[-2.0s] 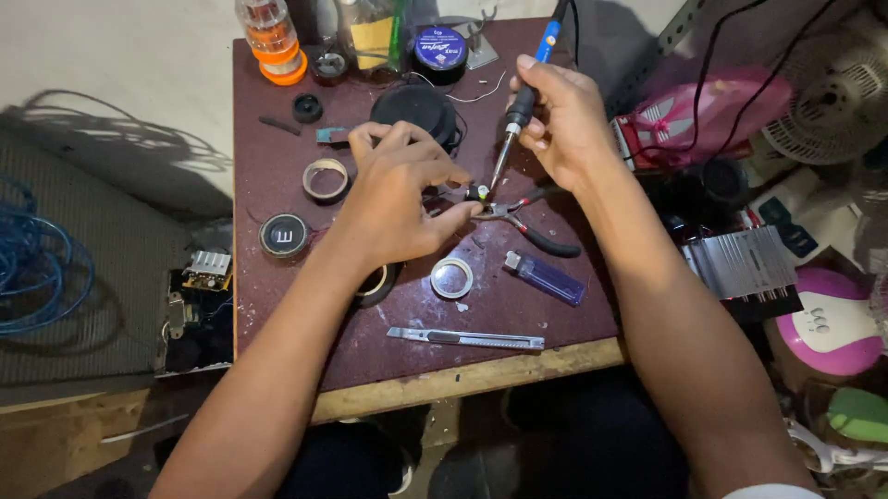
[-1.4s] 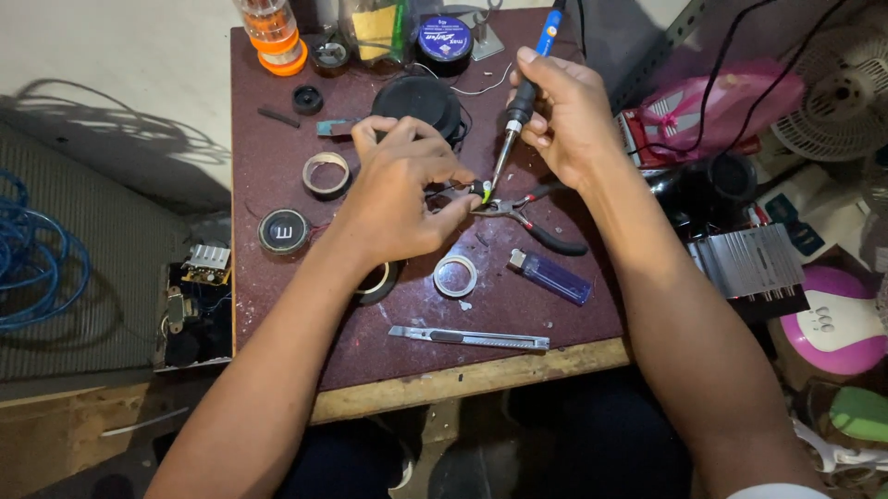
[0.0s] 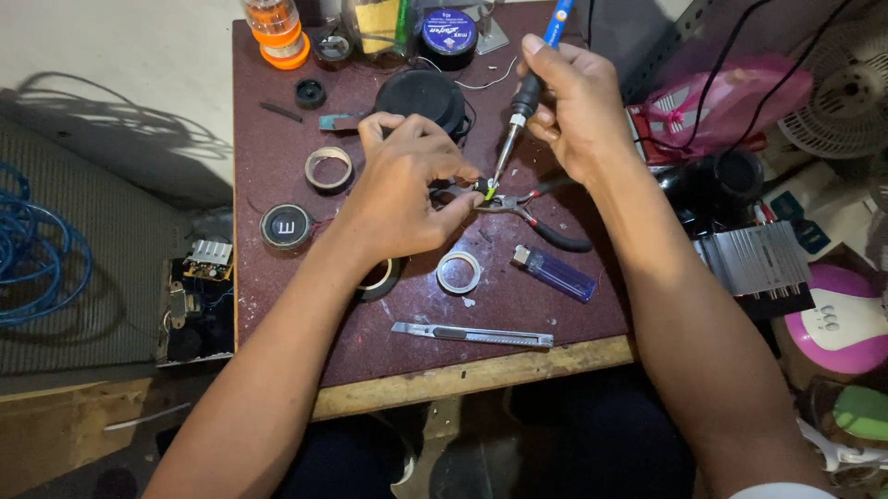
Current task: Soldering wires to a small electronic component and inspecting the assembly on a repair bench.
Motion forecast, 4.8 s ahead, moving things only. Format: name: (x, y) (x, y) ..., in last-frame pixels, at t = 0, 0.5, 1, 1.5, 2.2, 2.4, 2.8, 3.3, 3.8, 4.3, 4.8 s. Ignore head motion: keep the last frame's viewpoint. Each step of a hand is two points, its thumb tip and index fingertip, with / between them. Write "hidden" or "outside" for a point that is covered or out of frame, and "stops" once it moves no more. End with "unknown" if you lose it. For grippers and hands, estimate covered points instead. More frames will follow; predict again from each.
right hand: (525, 42)/(527, 74) (526, 42)/(528, 74) (530, 40)/(531, 73) (525, 40)/(525, 74) (525, 42)/(529, 76) (521, 45)/(526, 78) (535, 38)/(538, 68) (533, 37)/(538, 68) (553, 36)/(524, 53) (550, 42)/(522, 48) (540, 47)/(520, 57)

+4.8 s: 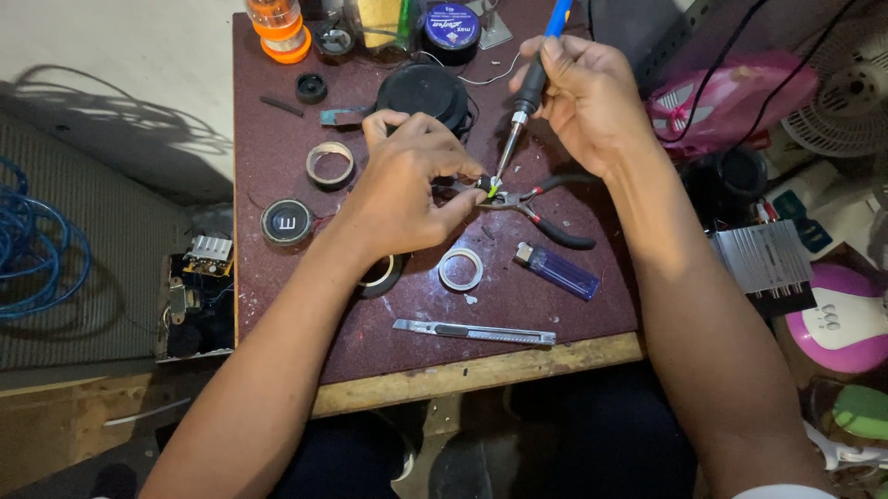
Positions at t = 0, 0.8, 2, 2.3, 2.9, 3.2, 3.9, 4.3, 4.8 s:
blue-handled soldering iron: (531, 90) (534, 86) (539, 83) (548, 74) (541, 84) (544, 82) (571, 73) stops
right hand: (544, 42)/(524, 52) (549, 38)/(530, 51) (552, 30)/(539, 47) (556, 29)/(544, 50) (547, 35)/(543, 52) (552, 31)/(550, 50) (577, 29)/(569, 40) stops

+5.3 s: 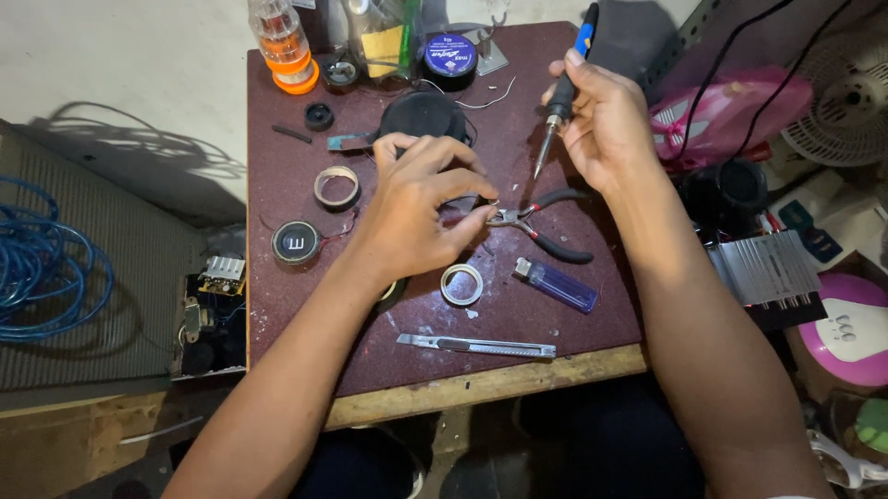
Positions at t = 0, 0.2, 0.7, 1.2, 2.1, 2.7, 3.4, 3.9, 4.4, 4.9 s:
blue-handled soldering iron: (563, 96) (563, 95) (561, 95) (557, 98) (559, 98) (560, 97) (547, 101) (539, 105) (527, 111) (535, 105)
left hand: (495, 213)/(492, 199) (494, 212)/(491, 202) (494, 213)/(498, 181) (492, 210)/(494, 194) (494, 210)/(497, 202) (465, 204)/(468, 196) (462, 201)/(472, 196) (465, 204)/(481, 195) stops
right hand: (566, 55)/(559, 65) (566, 55)/(557, 67) (564, 57)/(555, 67) (561, 58)/(556, 66) (563, 57)/(558, 67) (563, 57)/(557, 70) (553, 57)/(545, 72) (547, 59)/(536, 75) (533, 62)/(530, 81) (542, 57)/(545, 81)

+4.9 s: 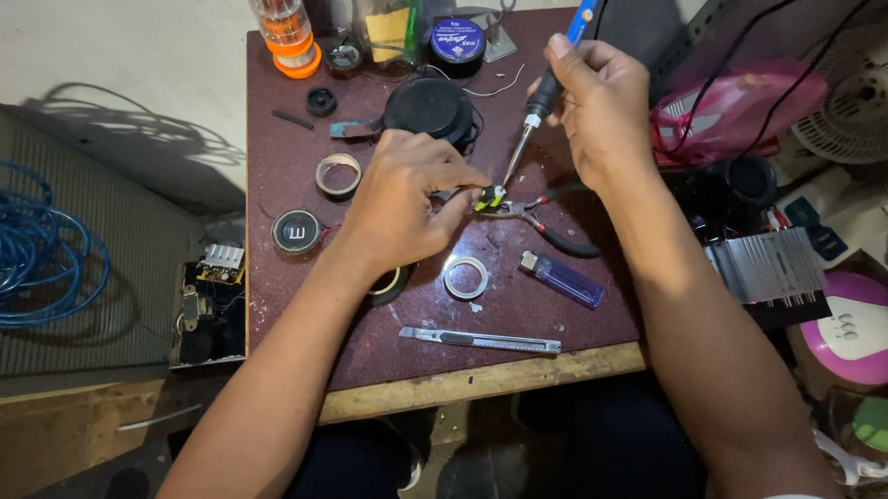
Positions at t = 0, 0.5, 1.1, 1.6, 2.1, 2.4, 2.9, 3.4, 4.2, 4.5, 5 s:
blue-handled soldering iron: (545, 93) (545, 93) (545, 93) (549, 91) (546, 93) (547, 93) (548, 91) (547, 92) (560, 84) (582, 76) (628, 149)
right hand: (555, 42)/(557, 67) (554, 39)/(558, 58) (552, 39)/(557, 48) (563, 31)/(568, 41) (557, 35)/(559, 43) (557, 35)/(560, 48) (560, 31)/(562, 39) (559, 33)/(561, 39) (576, 32)/(565, 47) (613, 20)/(605, 50) (643, 129)/(662, 122)

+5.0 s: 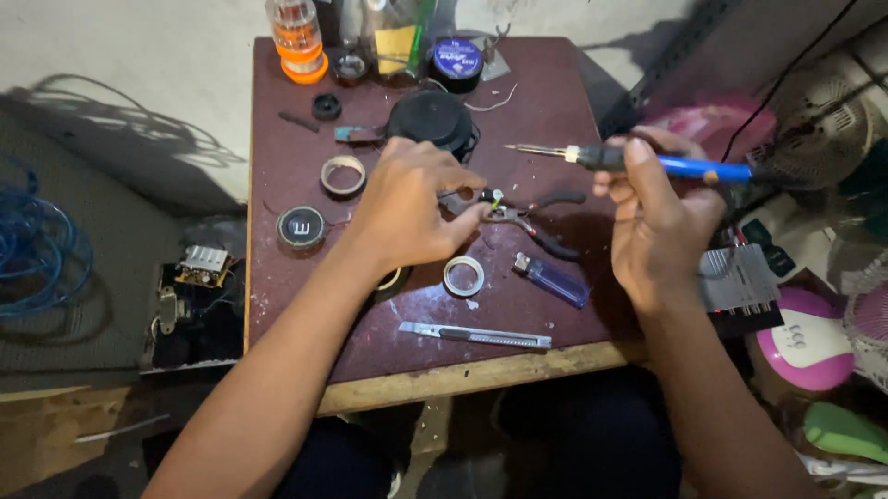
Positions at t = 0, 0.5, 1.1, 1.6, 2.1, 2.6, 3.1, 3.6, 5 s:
blue-handled soldering iron: (617, 159) (580, 248) (567, 252) (562, 258) (550, 273) (555, 272) (563, 268) (565, 267) (556, 271)
right hand: (631, 141)/(647, 136) (572, 254)/(578, 247) (564, 260)/(569, 250) (558, 263)/(563, 254) (543, 279)/(541, 270) (554, 276)/(552, 266) (557, 273)/(562, 263) (557, 269)/(563, 259) (552, 278)/(551, 267)

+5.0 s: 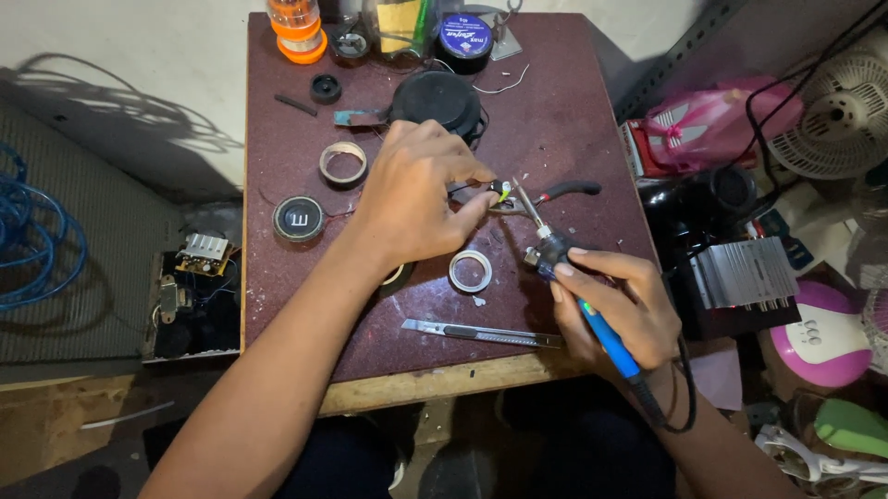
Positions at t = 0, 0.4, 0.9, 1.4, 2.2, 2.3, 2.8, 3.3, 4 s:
blue-handled soldering iron: (566, 270) (559, 271) (587, 260) (644, 242) (649, 240) (650, 241) (652, 242) (649, 241) (593, 258)
thin piece of solder wire: hidden hidden hidden hidden (417, 240) (422, 242) (421, 145) (482, 135) (486, 188)
left hand: (486, 197)/(489, 180) (488, 196)/(491, 178) (486, 194)/(489, 172) (395, 146)/(404, 130) (391, 233)/(409, 235) (396, 230)/(410, 232) (410, 152)/(421, 149) (448, 128)/(477, 135) (477, 191)/(490, 177)
right hand: (562, 278)/(561, 266) (555, 279)/(551, 269) (577, 274)/(586, 260) (641, 239)/(650, 226) (643, 240)/(655, 225) (645, 238)/(653, 225) (646, 238)/(653, 228) (638, 239)/(651, 224) (582, 264)/(595, 251)

